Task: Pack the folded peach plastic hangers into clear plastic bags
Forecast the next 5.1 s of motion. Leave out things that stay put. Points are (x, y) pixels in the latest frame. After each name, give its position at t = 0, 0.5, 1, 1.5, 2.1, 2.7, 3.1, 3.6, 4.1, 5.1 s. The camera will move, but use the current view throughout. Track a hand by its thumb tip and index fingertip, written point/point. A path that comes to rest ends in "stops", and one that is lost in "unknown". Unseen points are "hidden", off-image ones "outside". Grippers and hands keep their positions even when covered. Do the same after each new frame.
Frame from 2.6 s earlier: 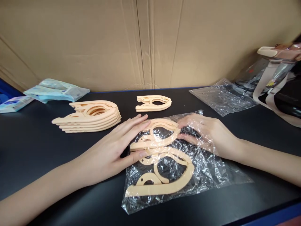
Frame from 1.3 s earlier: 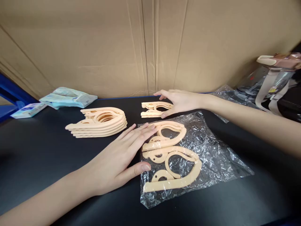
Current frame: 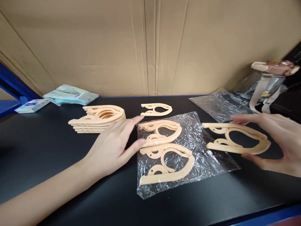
folded peach hanger: (238, 138) (237, 130) (208, 148) (203, 158) (185, 163) (170, 163) (164, 164) (164, 168) stops
folded peach hanger: (157, 110) (157, 110) (157, 110) (157, 110) (157, 110) (157, 110) (157, 110) (157, 110) (155, 109) (226, 117)
left hand: (145, 140)/(145, 119) (152, 171)/(164, 137) (152, 179)/(164, 138) (151, 196)/(163, 138) (148, 194)/(163, 140) (151, 185)/(164, 137) (151, 186)/(164, 136) (156, 191)/(163, 135) (151, 177)/(163, 136) (151, 173)/(162, 137)
right hand: (238, 151)/(230, 123) (235, 142)/(229, 114) (220, 155)/(205, 127) (217, 169)/(199, 136) (211, 160)/(193, 133) (198, 163)/(187, 135) (193, 163)/(180, 136) (197, 139)/(183, 124) (163, 117)/(158, 99) (231, 125)/(230, 99)

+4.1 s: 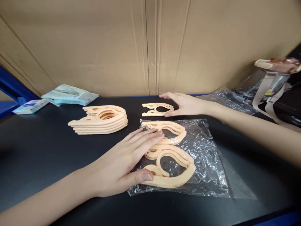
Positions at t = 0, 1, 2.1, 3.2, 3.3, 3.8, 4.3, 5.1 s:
clear plastic bag of hangers: (183, 159) (184, 159) (182, 160) (182, 158) (183, 158) (183, 158) (182, 158) (170, 153)
folded peach hanger: (158, 109) (233, 117) (183, 147) (167, 143) (166, 143) (165, 143) stops
left hand: (156, 181)/(166, 137) (156, 176)/(166, 138) (160, 181)/(172, 150) (158, 175)/(166, 136) (158, 176)/(166, 136) (160, 185)/(171, 139) outside/(201, 169) (192, 201)/(193, 182)
right hand: (165, 116)/(160, 98) (236, 125)/(235, 98) (205, 158)/(194, 120) (204, 145)/(197, 108) (205, 146)/(200, 105) (212, 128)/(202, 107) (204, 125)/(196, 121) (173, 121)/(176, 120)

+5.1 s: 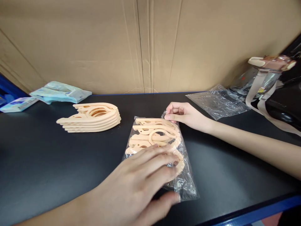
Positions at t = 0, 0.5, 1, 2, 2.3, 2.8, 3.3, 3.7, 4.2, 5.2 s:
clear plastic bag of hangers: (160, 151) (163, 149) (162, 147) (162, 142) (162, 142) (162, 141) (162, 143) (163, 144) (162, 127) (159, 102)
folded peach hanger: hidden hidden (166, 162) (163, 155) (162, 155) (162, 154) (162, 156) (162, 157) (159, 139) (153, 109)
folded peach hanger: (154, 140) (155, 140) (155, 138) (159, 132) (159, 131) (159, 130) (160, 131) (160, 130) (157, 117) (152, 97)
clear plastic bag: (218, 102) (218, 102) (218, 102) (218, 102) (218, 102) (218, 102) (218, 102) (218, 102) (218, 102) (218, 138)
left hand: (177, 197)/(181, 179) (163, 190)/(178, 189) (164, 180)/(170, 181) (162, 163)/(169, 158) (159, 161)/(172, 151) (159, 161)/(173, 147) (161, 165)/(174, 140) (163, 166)/(175, 139) unknown
right hand: (164, 119)/(168, 118) (163, 118)/(168, 118) (164, 117)/(169, 117) (167, 114)/(171, 111) (167, 115)/(170, 107) (166, 114)/(163, 118) (163, 118)/(163, 120) (164, 116)/(162, 120) (182, 96)/(177, 93) (220, 153)/(214, 152)

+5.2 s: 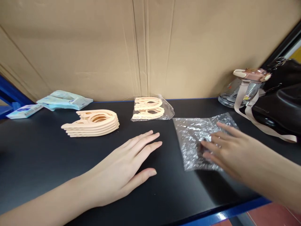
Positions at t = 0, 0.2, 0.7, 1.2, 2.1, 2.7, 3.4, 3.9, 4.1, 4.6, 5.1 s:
clear plastic bag: (205, 141) (173, 168) (155, 168) (156, 166) (159, 169) (163, 167) (164, 170) stops
folded peach hanger: (92, 119) (92, 119) (92, 119) (92, 119) (92, 119) (92, 119) (92, 119) (92, 119) (93, 118) (143, 136) (164, 164)
left hand: (154, 170)/(162, 145) (160, 168)/(168, 145) (141, 161)/(158, 147) (145, 165)/(151, 134) (149, 168)/(155, 132) (148, 164)/(152, 130) (130, 137)/(130, 104) (92, 125)/(95, 106) (93, 124)/(95, 106) (137, 146)/(139, 117) (156, 177)/(156, 151)
right hand: (207, 154)/(204, 155) (177, 193)/(172, 177) (177, 135)/(172, 137) (176, 161)/(163, 137) (171, 197)/(146, 155) (172, 172)/(155, 144) (192, 129)/(187, 136) (189, 134)/(182, 142) (186, 135)/(180, 142) (176, 149)/(174, 128) (166, 184)/(155, 149)

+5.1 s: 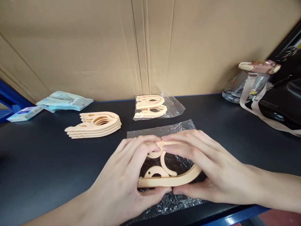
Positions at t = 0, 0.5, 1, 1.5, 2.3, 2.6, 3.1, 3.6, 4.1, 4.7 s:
folded peach hanger: (170, 164) (198, 125) (201, 136) (181, 139) (155, 142) (153, 144) (152, 145) stops
left hand: (163, 178)/(162, 151) (152, 155)/(151, 126) (149, 151)/(149, 129) (150, 157)/(148, 129) (149, 157)/(147, 127) (150, 160)/(149, 128) (131, 138)/(144, 131) (134, 137)/(145, 130) (108, 123)/(111, 103) (95, 122)/(95, 108)
right hand: (174, 187)/(161, 149) (199, 137)/(186, 109) (206, 147)/(186, 120) (197, 147)/(182, 119) (180, 143)/(171, 118) (180, 143)/(171, 117) (181, 142)/(171, 119) (181, 147)/(169, 122) (187, 132)/(178, 119) (192, 126)/(181, 116)

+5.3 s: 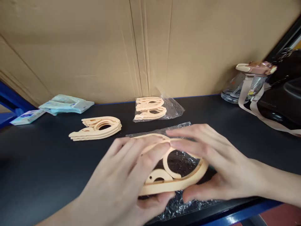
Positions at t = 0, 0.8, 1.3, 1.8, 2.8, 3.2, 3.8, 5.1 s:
folded peach hanger: (170, 167) (215, 126) (201, 149) (186, 172) (159, 188) (155, 189) (154, 192) (154, 192)
folded peach hanger: (97, 126) (97, 126) (97, 126) (97, 126) (97, 126) (97, 126) (97, 126) (163, 153)
left hand: (163, 178)/(168, 146) (140, 146)/(153, 130) (142, 155)/(158, 142) (141, 156)/(158, 142) (142, 157)/(158, 142) (142, 158)/(157, 141) (100, 135)/(100, 110) (155, 163)/(157, 133)
right hand: (183, 197)/(166, 140) (216, 135)/(203, 115) unknown

